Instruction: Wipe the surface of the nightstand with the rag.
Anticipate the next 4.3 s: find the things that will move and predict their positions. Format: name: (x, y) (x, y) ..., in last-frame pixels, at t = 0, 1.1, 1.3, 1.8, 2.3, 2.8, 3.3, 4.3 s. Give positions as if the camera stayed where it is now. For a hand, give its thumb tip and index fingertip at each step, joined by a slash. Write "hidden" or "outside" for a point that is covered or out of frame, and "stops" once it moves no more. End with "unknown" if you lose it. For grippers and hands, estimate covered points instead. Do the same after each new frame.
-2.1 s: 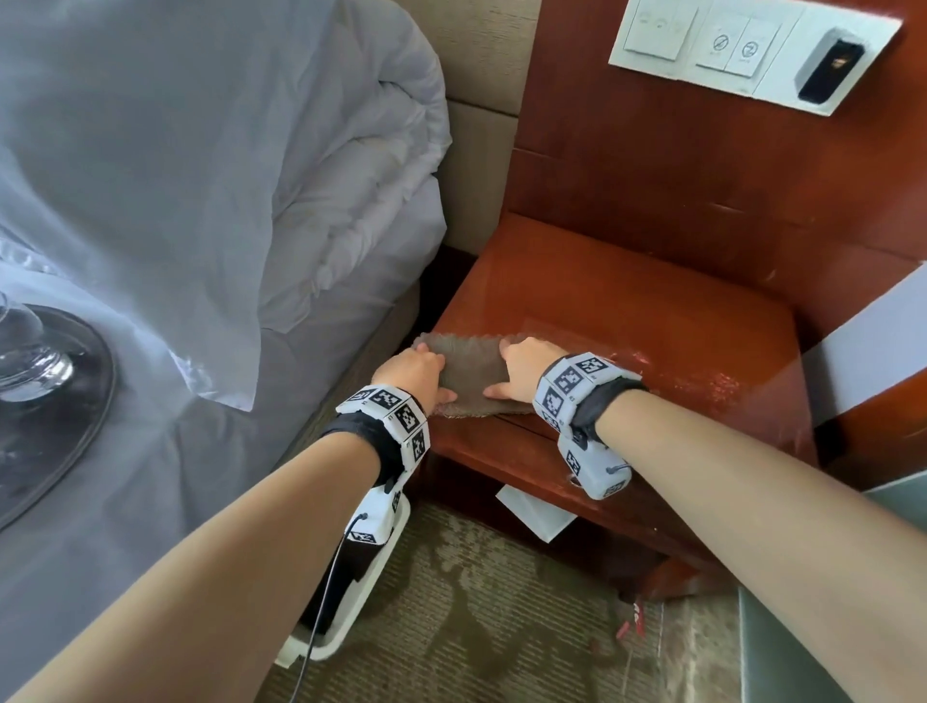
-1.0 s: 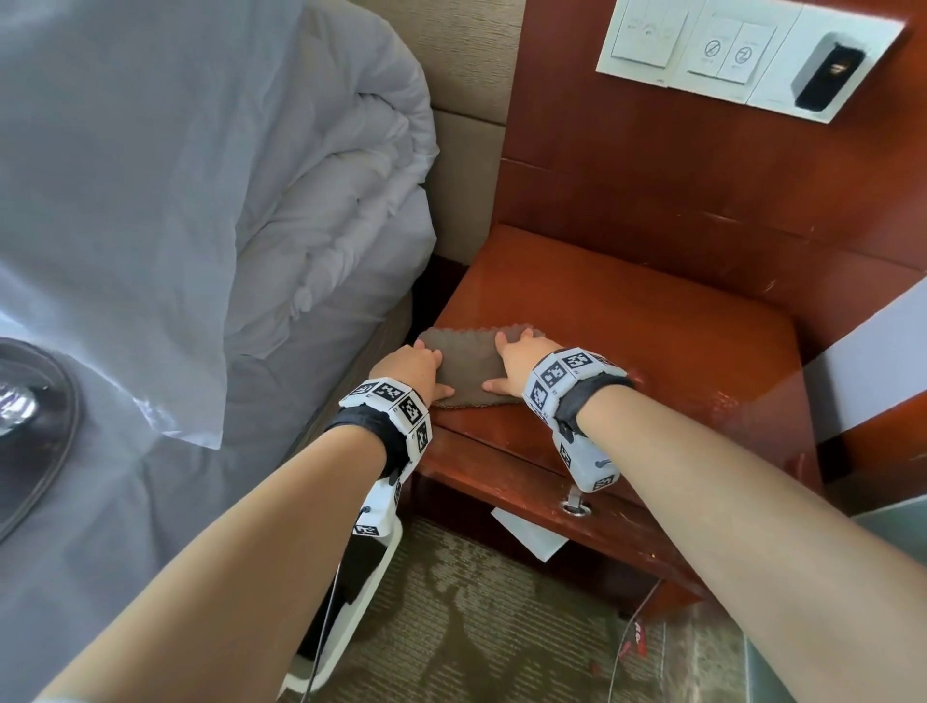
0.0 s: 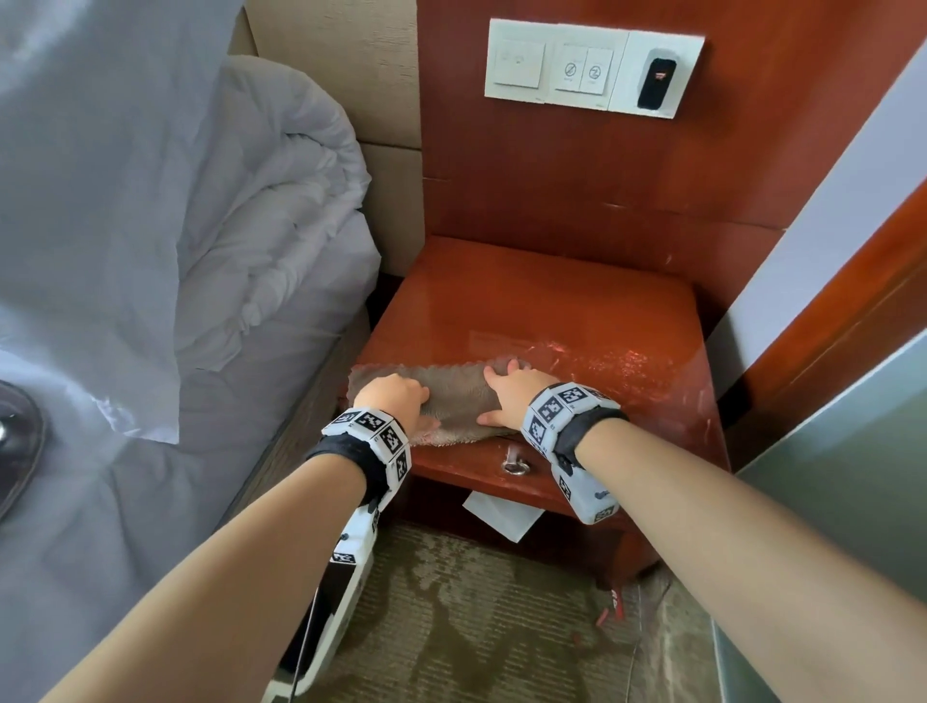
gray-brown rag: (449, 400) (500, 336) (504, 325) (494, 318) (510, 310) (532, 305) (524, 310) (514, 310)
left hand: (438, 416)/(422, 389) (498, 352)/(482, 322) (503, 339)/(485, 309) (468, 338)/(439, 295) (437, 369)/(402, 316) stops
right hand: (477, 417)/(486, 363) (525, 354)/(539, 310) (528, 342)/(541, 300) (515, 329)/(527, 293) (476, 333)/(471, 311) (514, 322)/(496, 302) (499, 333)/(482, 306) (490, 334)/(473, 307)

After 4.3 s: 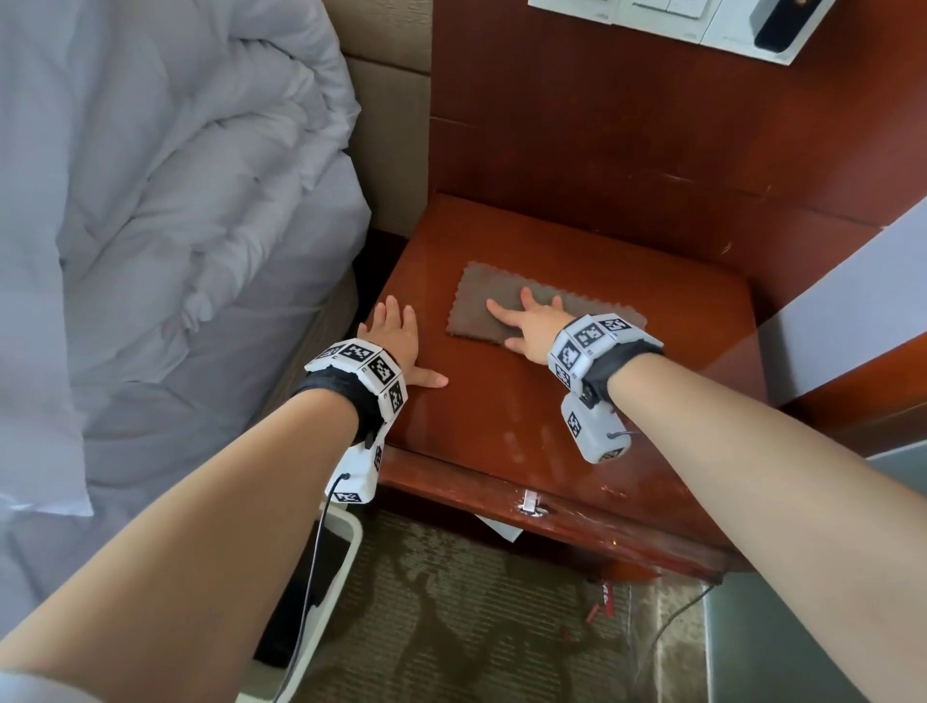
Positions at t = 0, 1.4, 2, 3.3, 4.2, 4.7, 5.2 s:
gray-brown rag: (542, 310) (551, 345) (591, 396) (703, 424) (708, 422) (708, 408) (705, 363)
left hand: (443, 382)/(404, 303) (443, 382)/(403, 302) (445, 381)/(404, 299) (573, 422)/(551, 336) (578, 417)/(556, 331) stops
right hand: (510, 339)/(490, 300) (511, 376)/(494, 330) (547, 419)/(539, 372) (676, 453)/(664, 403) (685, 454)/(674, 405) (687, 438)/(676, 394) (683, 391)/(680, 353)

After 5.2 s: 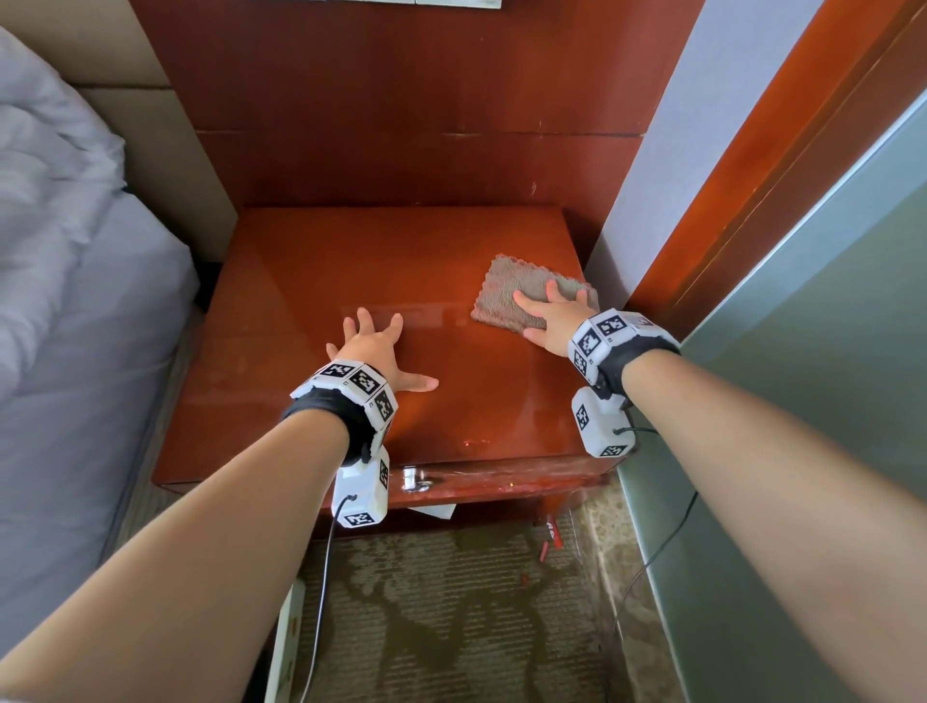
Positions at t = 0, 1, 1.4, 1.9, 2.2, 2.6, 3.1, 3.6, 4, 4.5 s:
gray-brown rag: (536, 297) (554, 374) (545, 409) (512, 423) (540, 402) (541, 403) (439, 450) (459, 438) (386, 428) (281, 445)
left hand: (436, 383)/(396, 312) (434, 384)/(398, 313) (416, 399)/(392, 326) (402, 416)/(386, 342) (405, 418)/(384, 345) (400, 414)/(379, 353) (392, 406)/(382, 358) (500, 458)/(480, 392) (417, 437)/(402, 374) (296, 450)/(283, 388)
right hand: (524, 328)/(516, 295) (542, 409)/(527, 367) (526, 448)/(499, 396) (467, 461)/(446, 408) (510, 435)/(486, 388) (505, 430)/(489, 386) (466, 428)/(454, 385) (548, 383)/(552, 353) (510, 377)/(517, 350) (422, 390)/(428, 355)

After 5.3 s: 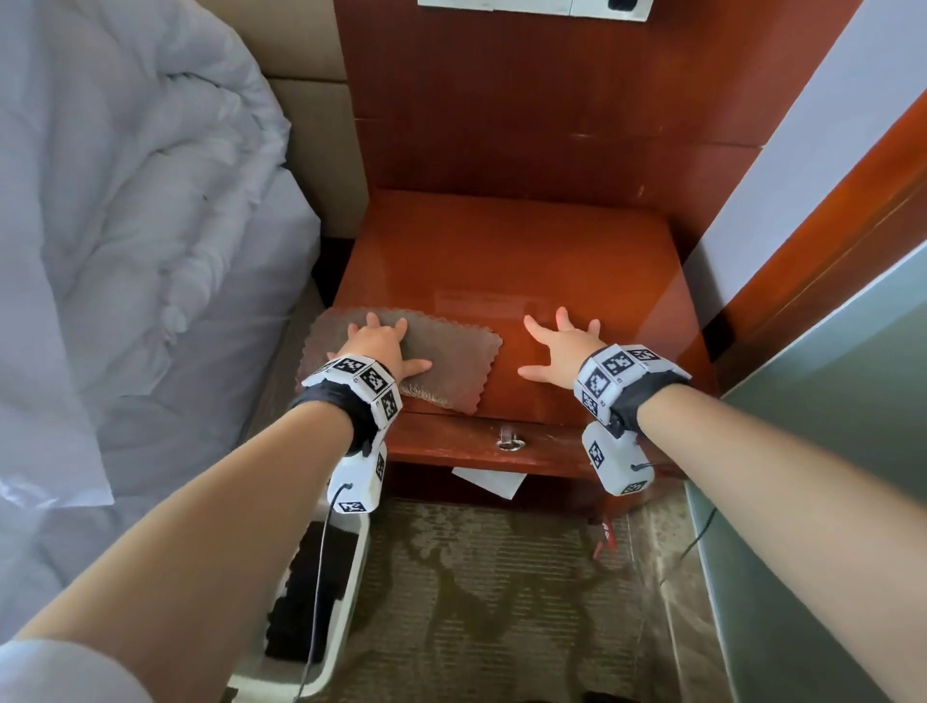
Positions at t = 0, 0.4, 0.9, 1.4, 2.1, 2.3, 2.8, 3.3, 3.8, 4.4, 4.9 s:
gray-brown rag: (398, 357) (405, 306) (408, 297) (400, 334) (411, 293) (413, 283) (404, 308) (389, 353) (394, 363) (611, 365) (612, 363)
left hand: (430, 364)/(401, 319) (433, 316)/(404, 277) (430, 311)/(404, 271) (424, 351)/(399, 305) (428, 305)/(402, 265) (428, 296)/(402, 257) (425, 325)/(401, 282) (419, 367)/(395, 322) (433, 374)/(406, 329) (647, 394)/(622, 342) (553, 353)/(512, 305)
right hand: (518, 367)/(526, 317) (516, 368)/(523, 322) (516, 367)/(523, 320) (515, 368)/(524, 320) (515, 367)/(524, 320) (515, 366)/(523, 320) (513, 364)/(521, 314) (513, 364)/(522, 313) (541, 332)/(551, 300) (699, 344)/(701, 327) (608, 347)/(604, 310)

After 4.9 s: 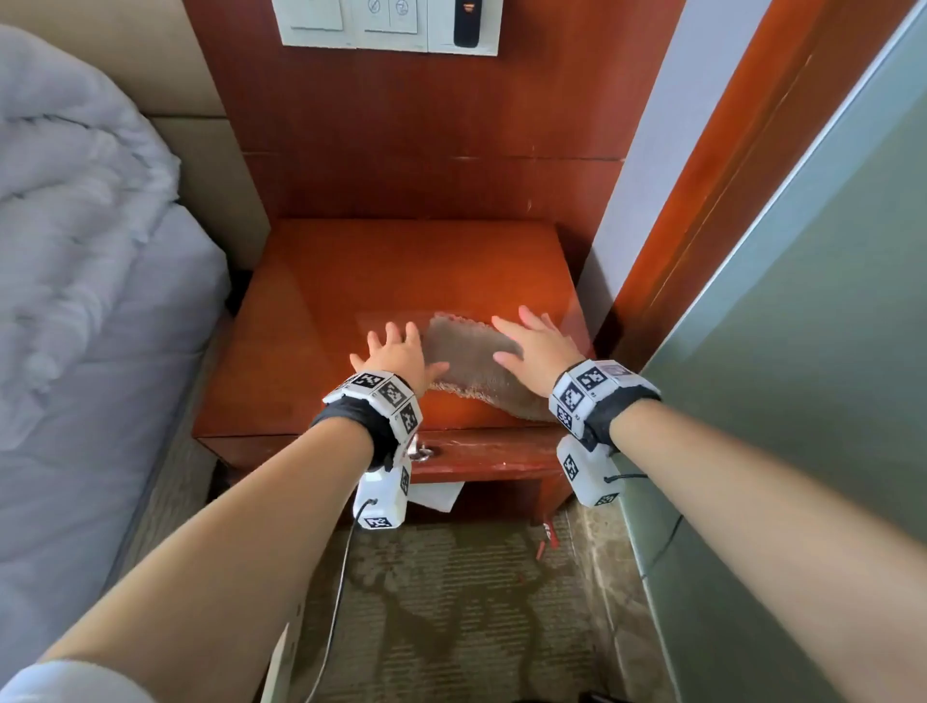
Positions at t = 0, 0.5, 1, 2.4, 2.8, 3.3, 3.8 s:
gray-brown rag: (495, 364) (516, 346) (511, 310) (517, 322) (520, 346) (516, 350) (528, 380)
left hand: (448, 361)/(410, 320) (413, 361)/(375, 321) (433, 368)/(404, 313) (432, 359)/(409, 303) (431, 359)/(408, 303) (426, 348)/(400, 305) (262, 250)/(235, 266)
right hand: (498, 350)/(494, 316) (489, 367)/(479, 334) (496, 332)/(491, 302) (486, 353)/(479, 321) (489, 377)/(481, 343) (486, 379)/(479, 342) (337, 277)/(357, 282)

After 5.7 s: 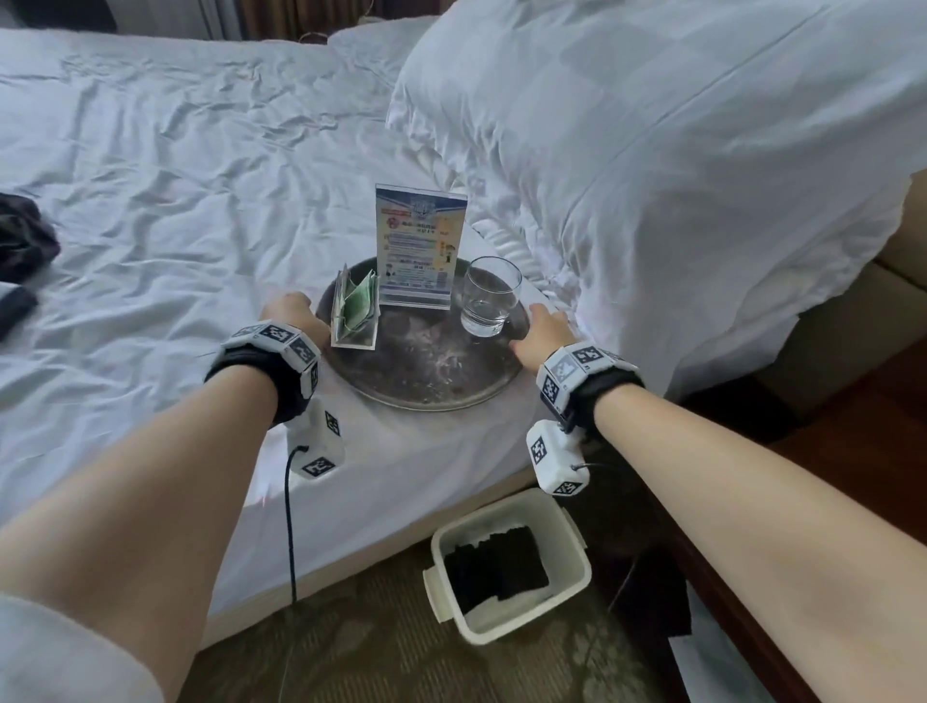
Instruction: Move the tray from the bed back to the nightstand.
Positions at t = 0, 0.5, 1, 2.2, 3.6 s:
round metal tray with glass, sign and card holder: (424, 336) (424, 340) (450, 371) (691, 639) (875, 497)
right hand: (511, 341)/(529, 316) (515, 350)/(530, 338) (556, 389)/(555, 384) outside outside

